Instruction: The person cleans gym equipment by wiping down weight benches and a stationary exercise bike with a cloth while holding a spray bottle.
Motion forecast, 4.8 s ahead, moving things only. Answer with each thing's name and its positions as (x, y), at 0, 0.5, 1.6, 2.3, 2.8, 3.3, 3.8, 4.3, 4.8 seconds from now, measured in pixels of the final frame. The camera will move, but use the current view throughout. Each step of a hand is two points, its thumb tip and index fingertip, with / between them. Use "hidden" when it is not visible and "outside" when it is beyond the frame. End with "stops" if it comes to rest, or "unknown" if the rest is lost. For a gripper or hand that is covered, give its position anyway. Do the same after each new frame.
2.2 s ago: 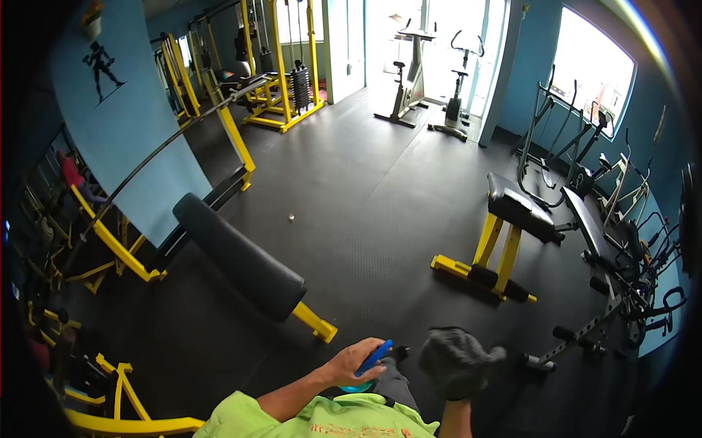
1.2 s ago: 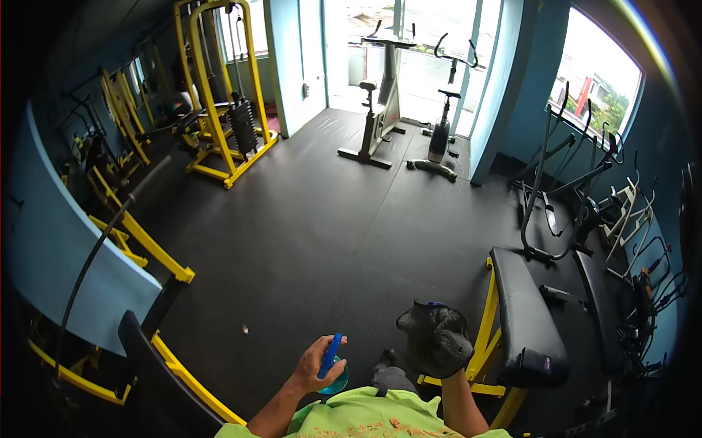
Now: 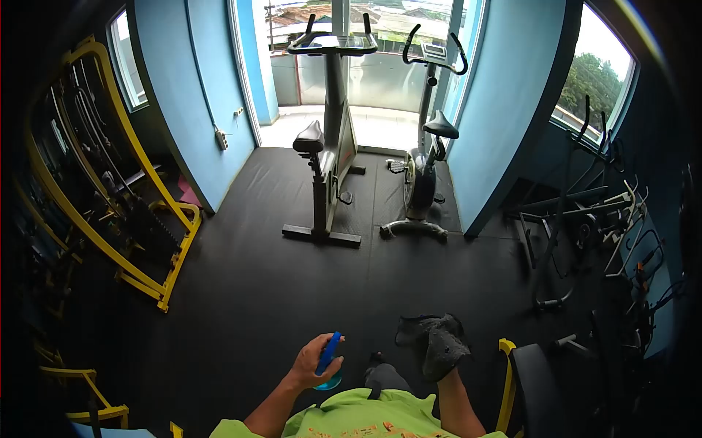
blue spray bottle: (328, 364) (291, 224) (301, 139) (303, 141) (290, 138) (288, 136) (286, 131) (235, 132) (241, 119)
blue and gray cleaning cloth: (437, 343) (360, 198) (318, 147) (308, 128) (321, 130) (312, 139) (304, 131) (309, 132) (295, 116)
left hand: (343, 362)/(340, 340) (299, 220)/(298, 211) (304, 140)/(304, 134) (307, 143)/(302, 136) (294, 138)/(291, 135) (291, 137)/(289, 134) (290, 131)/(290, 128) (240, 132)/(243, 128) (245, 120)/(249, 116)
right hand: (420, 340)/(421, 335) (350, 201)/(352, 199) (309, 148)/(319, 139) (304, 134)/(305, 130) (298, 139)/(303, 142) (316, 149)/(308, 141) (310, 130)/(311, 127) (310, 128)/(314, 130) (301, 112)/(301, 113)

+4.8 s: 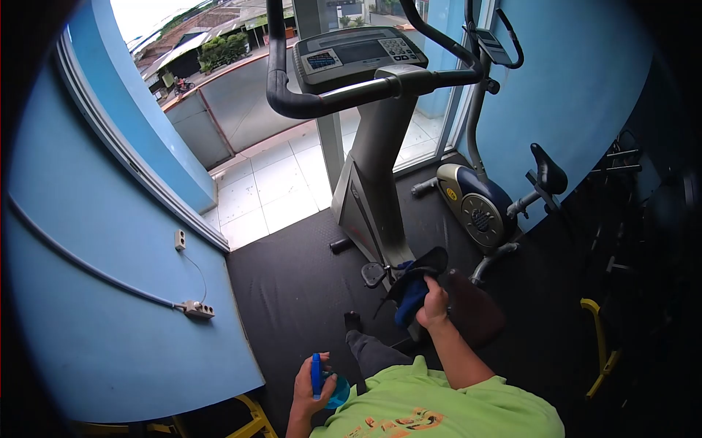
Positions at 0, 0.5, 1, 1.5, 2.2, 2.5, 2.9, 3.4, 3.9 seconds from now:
blue spray bottle: (326, 382) (303, 241) (292, 190) (292, 193) (334, 224) (337, 231) (336, 226) (339, 208) (299, 203)
blue and gray cleaning cloth: (414, 286) (422, 108) (425, 123) (392, 176) (430, 290) (419, 278) (434, 293) (402, 219) (362, 142)
left hand: (334, 378)/(325, 358) (313, 240)/(310, 220) (298, 193)/(308, 178) (294, 197)/(308, 187) (331, 226)/(347, 219) (335, 236)/(349, 230) (336, 232)/(348, 226) (337, 213)/(354, 203) (307, 195)/(309, 187)
right hand: (426, 274)/(418, 269) (398, 118)/(404, 109) (389, 119)/(400, 112) (379, 165)/(385, 166) (415, 278)/(416, 286) (404, 266)/(414, 269) (422, 293)/(436, 290) (401, 220)/(397, 218) (357, 154)/(361, 135)

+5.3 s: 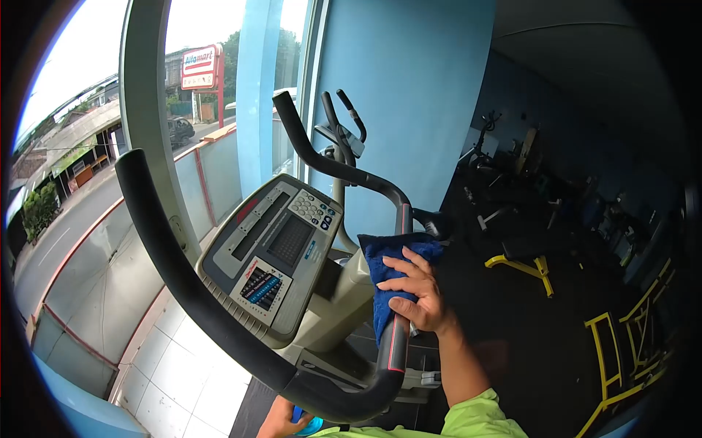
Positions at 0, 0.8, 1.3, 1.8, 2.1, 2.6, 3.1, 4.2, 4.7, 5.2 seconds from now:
blue spray bottle: (305, 422) (392, 353) (385, 338) (379, 323) (369, 347) (350, 366) (309, 405) (214, 435) (198, 437) (205, 431)
blue and gray cleaning cloth: (393, 266) (391, 208) (318, 171) (295, 134) (346, 184) (275, 137) (348, 208) (275, 404) (204, 336) (113, 221)
left hand: (314, 417)/(317, 397) (379, 331)/(372, 308) (378, 329)/(371, 308) (381, 332)/(377, 319) (376, 349)/(369, 330) (367, 382)/(345, 355) (323, 406)/(306, 380) outside/(228, 418) outside/(210, 416) outside/(216, 409)
right hand: (390, 301)/(385, 282) (399, 215)/(405, 194) (317, 163)/(318, 135) (298, 147)/(306, 117) (351, 189)/(341, 180) (287, 145)/(274, 132) (362, 186)/(350, 182) (295, 410)/(264, 366) (204, 341)/(197, 268) (133, 231)/(110, 179)

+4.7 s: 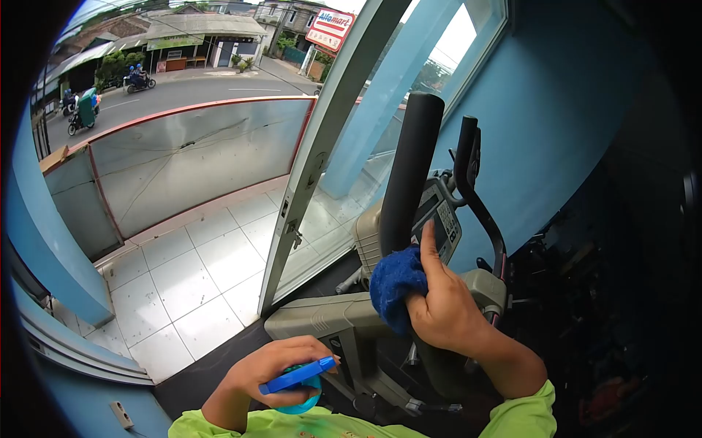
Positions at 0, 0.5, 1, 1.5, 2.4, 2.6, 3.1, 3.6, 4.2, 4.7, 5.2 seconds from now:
blue spray bottle: (296, 383) (312, 378) (308, 379) (321, 364) (362, 354) (368, 354) (380, 361) (396, 335) (420, 340) (440, 322) (448, 310)
blue and gray cleaning cloth: (397, 285) (381, 135) (382, 139) (358, 217) (420, 217) (398, 232) (403, 191) (409, 221) (436, 219) (437, 231) (450, 226)
left hand: (309, 396)/(336, 363) (325, 390)/(346, 357) (323, 384)/(344, 347) (338, 370)/(346, 331) (373, 359)/(379, 323) (377, 356)/(381, 319) (384, 360)/(395, 311) (402, 344)/(395, 320) (426, 341)/(420, 323) (446, 318)/(437, 301) (455, 307)/(447, 283)
right hand: (396, 289)/(426, 226) (396, 160)/(413, 103) (398, 187)/(400, 144) (400, 272)/(403, 245) (417, 287)/(398, 268) (404, 287)/(379, 257) (417, 215)/(406, 187) (425, 246)/(407, 223) (444, 251)/(429, 228) (449, 264)/(432, 239) (450, 258)/(443, 228)

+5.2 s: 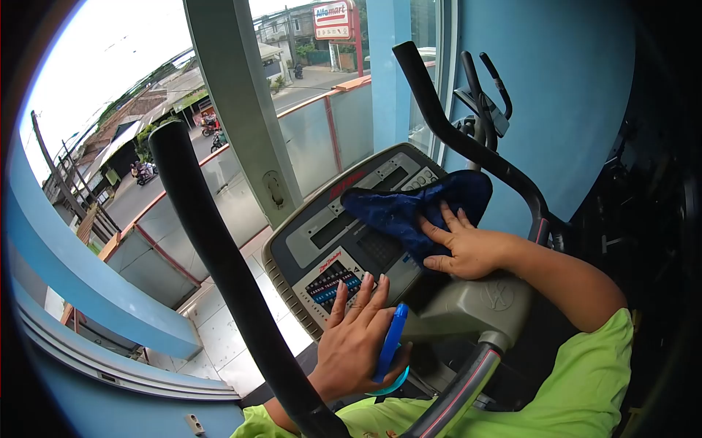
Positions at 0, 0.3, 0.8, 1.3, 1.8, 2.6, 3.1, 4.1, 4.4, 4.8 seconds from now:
blue spray bottle: (391, 353) (387, 358) (387, 358) (387, 375) (347, 432) (307, 420) (264, 414) (272, 413) (271, 409) (263, 404)
blue and gray cleaning cloth: (422, 210) (435, 158) (395, 145) (447, 218) (345, 318) (429, 387) (366, 347) (375, 327) (363, 319) (370, 318)
left hand: (406, 347)/(395, 311) (404, 356)/(395, 320) (404, 354)/(395, 320) (396, 368)/(394, 345) (354, 433)/(362, 407) (315, 422)/(318, 403) (274, 413)/(270, 396) (281, 413)/(278, 395) (281, 410)/(275, 393) (272, 404)/(265, 382)
right hand: (423, 262)/(421, 214) (424, 166)/(431, 176) (405, 144)/(407, 160) (415, 243)/(424, 230) (321, 368)/(344, 336) (419, 405)/(426, 398) (372, 317)/(388, 312) (377, 335)/(387, 321) (363, 335)/(375, 313) (376, 328)/(380, 320)

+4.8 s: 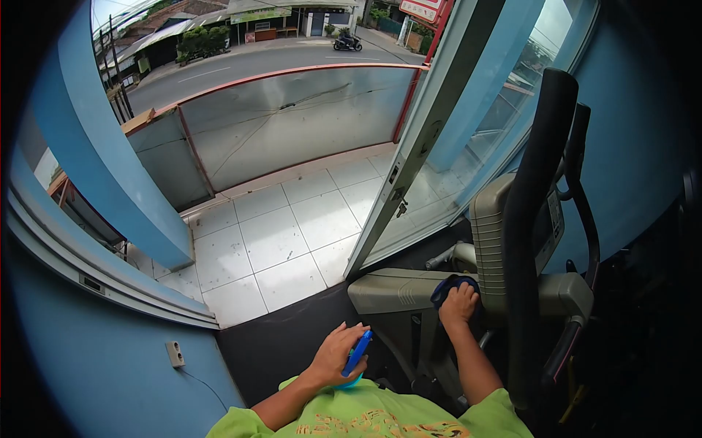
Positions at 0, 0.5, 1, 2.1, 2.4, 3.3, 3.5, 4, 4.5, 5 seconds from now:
blue spray bottle: (354, 359) (370, 354) (376, 336) (366, 303) (370, 300) (353, 308) (352, 309) (356, 305) (353, 305) (346, 302)
blue and gray cleaning cloth: (450, 289) (439, 286) (438, 290) (420, 285) (407, 281) (409, 276) (387, 288) (376, 288) (374, 288) (367, 290)
left hand: (365, 360)/(368, 334) (377, 356)/(382, 331) (381, 338)/(386, 316) (370, 309)/(378, 293) (375, 304)/(380, 289) (359, 309)/(361, 296) (358, 310)/(359, 297) (361, 306)/(361, 294) (359, 306)/(358, 295) (351, 302)/(350, 292)
right hand: (453, 299)/(457, 293) (436, 304)/(445, 286) (442, 299)/(454, 289) (415, 288)/(434, 275) (400, 283)/(417, 272) (399, 278)/(413, 272) (382, 294)/(390, 279) (371, 297)/(377, 282) (371, 294)/(375, 282) (365, 296)/(369, 283)

